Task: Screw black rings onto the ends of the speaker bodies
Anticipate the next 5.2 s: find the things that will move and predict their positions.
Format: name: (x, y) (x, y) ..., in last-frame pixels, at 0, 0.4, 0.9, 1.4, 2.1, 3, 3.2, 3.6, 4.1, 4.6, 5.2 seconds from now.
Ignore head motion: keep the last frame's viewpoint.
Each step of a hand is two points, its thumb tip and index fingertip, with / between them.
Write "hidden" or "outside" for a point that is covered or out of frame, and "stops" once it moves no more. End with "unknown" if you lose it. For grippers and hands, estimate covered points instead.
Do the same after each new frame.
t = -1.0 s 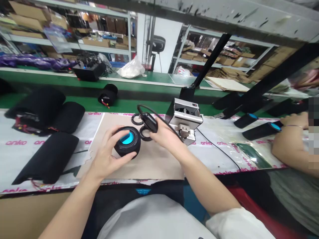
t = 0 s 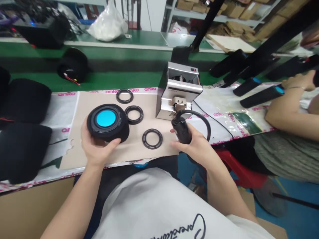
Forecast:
black speaker body with blue end: (108, 123) (107, 124) (108, 125) (109, 124) (107, 126) (126, 130) (129, 133) stops
black electric screwdriver: (182, 129) (170, 131) (153, 135) (161, 132) (155, 137) (159, 114) (139, 119) (150, 115) (150, 123) (149, 120) (147, 117)
black plastic ring: (152, 139) (152, 138) (150, 139) (152, 138) (149, 139) (136, 124) (126, 132) (128, 129) stops
left hand: (120, 136)/(91, 115) (117, 137)/(90, 116) (120, 139)/(89, 118) (120, 140)/(91, 116) (122, 140)/(90, 116) (143, 143)/(114, 114) (146, 143)/(119, 117) (145, 144)/(117, 117) (145, 146)/(116, 118) stops
right hand: (171, 141)/(172, 129) (163, 142)/(163, 125) (150, 149)/(152, 134) (156, 142)/(155, 126) (154, 148)/(154, 135) (144, 140)/(142, 115) (140, 141)/(125, 119) (138, 144)/(132, 110) (133, 148)/(133, 113) (133, 148)/(136, 113) (135, 146)/(133, 115)

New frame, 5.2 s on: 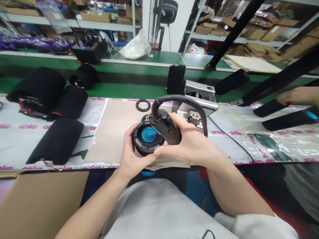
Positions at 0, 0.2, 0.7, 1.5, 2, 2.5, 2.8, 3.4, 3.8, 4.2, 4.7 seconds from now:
black speaker body with blue end: (149, 138) (148, 137) (149, 137) (151, 147) (149, 146) (149, 146) (150, 145) (149, 139) (150, 147) (152, 148) (151, 140)
black electric screwdriver: (166, 126) (164, 124) (172, 121) (193, 135) (219, 129) (249, 126) (245, 126) (213, 131) (188, 137) (197, 138) (196, 138)
black plastic ring: (149, 135) (148, 135) (149, 134) (155, 140) (166, 134) (205, 116) (201, 117) (178, 128) (173, 121) (179, 121) (175, 124)
left hand: (158, 153)/(138, 125) (158, 152)/(138, 124) (158, 152)/(138, 124) (160, 165)/(139, 130) (161, 166)/(139, 131) (160, 164)/(138, 130) (160, 164)/(138, 130) (160, 155)/(137, 126) (145, 164)/(130, 133) (157, 165)/(148, 127) (156, 156)/(141, 123)
right hand: (153, 150)/(154, 123) (155, 149)/(151, 121) (157, 147)/(157, 113) (163, 165)/(168, 123) (168, 162)/(177, 125) (201, 136)/(229, 109) (198, 137)/(224, 110) (181, 147)/(192, 120) (176, 133)/(175, 120) (184, 134)/(182, 119) (179, 138)/(180, 119)

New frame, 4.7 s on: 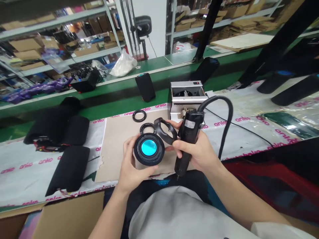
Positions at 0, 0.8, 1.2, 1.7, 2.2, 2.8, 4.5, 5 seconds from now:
black speaker body with blue end: (149, 150) (148, 150) (148, 149) (146, 149) (146, 147) (170, 140) (170, 136) (170, 136)
black electric screwdriver: (187, 139) (166, 137) (162, 138) (162, 136) (168, 133) (278, 52) hidden hidden
black plastic ring: (165, 131) (147, 148) (147, 148) (147, 148) (146, 146) (170, 139) (170, 135) (170, 135)
left hand: (157, 166)/(136, 136) (159, 166)/(145, 131) (157, 167)/(143, 131) (158, 173)/(139, 130) (162, 159)/(142, 132) (180, 152)/(165, 126) (180, 145)/(165, 121) (182, 147)/(165, 121)
right hand: (170, 144)/(170, 124) (158, 162)/(151, 135) (158, 159)/(148, 131) (156, 159)/(149, 132) (160, 157)/(155, 127) (266, 36)/(233, 69) unknown

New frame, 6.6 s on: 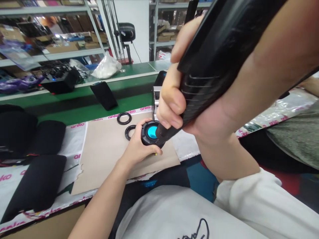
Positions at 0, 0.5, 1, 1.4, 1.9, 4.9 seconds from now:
black electric screwdriver: (212, 63) (225, 62) (232, 62) (235, 62) (188, 84) (236, 123)
left hand: (165, 151)/(150, 120) (165, 144)/(154, 128) (163, 144)/(149, 120) (162, 145)/(149, 121) (162, 145)/(148, 121) (163, 151)/(144, 127)

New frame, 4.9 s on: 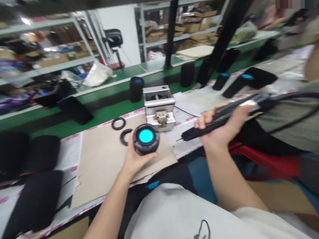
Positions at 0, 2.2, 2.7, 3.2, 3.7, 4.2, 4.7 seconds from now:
black speaker body with blue end: (146, 139) (105, 104) stops
black electric screwdriver: (224, 116) (205, 129) (204, 128) (160, 134) (126, 131) (149, 140) (162, 146)
black speaker body with blue end: (75, 110) (64, 110) (75, 116) (103, 155) (95, 156) (97, 158) (106, 155)
black plastic ring: (127, 137) (127, 137) (127, 137) (127, 137) (126, 138) (138, 146) (151, 149)
left hand: (159, 152)/(139, 131) (63, 105)/(56, 108) (84, 117)/(66, 112) (120, 161)/(101, 151) (114, 160)/(94, 143) (115, 163)/(92, 146) (119, 164)/(92, 146)
right hand: (262, 103)/(221, 111) (204, 115)/(201, 119) (206, 113)/(201, 119) (143, 141)/(147, 131) (128, 146)/(124, 129) (144, 158)/(140, 132) (156, 160)/(152, 139)

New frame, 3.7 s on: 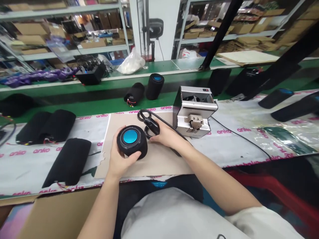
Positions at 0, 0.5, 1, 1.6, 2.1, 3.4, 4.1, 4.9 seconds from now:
black electric screwdriver: (152, 125) (177, 140) (186, 151) (178, 156) (171, 153) (184, 152) (195, 142) (184, 142)
black speaker body with blue end: (133, 141) (133, 144) (141, 144) (141, 144) (144, 149) (143, 148) (164, 158) (164, 152)
black plastic ring: (151, 131) (166, 143) (175, 150) (168, 157) (165, 156) (166, 140) (178, 130) (161, 150)
left hand: (141, 150)/(124, 128) (141, 152)/(122, 130) (143, 154)/(123, 130) (144, 156)/(124, 131) (156, 161)/(135, 134) (153, 161)/(129, 133) (166, 181)/(157, 138) (175, 171)/(147, 129)
right hand: (151, 139)/(150, 122) (170, 157)/(169, 130) (177, 162)/(176, 140) (180, 164)/(171, 145) (172, 164)/(167, 142) (165, 154)/(170, 135) (178, 142)/(183, 126) (170, 165)/(162, 131)

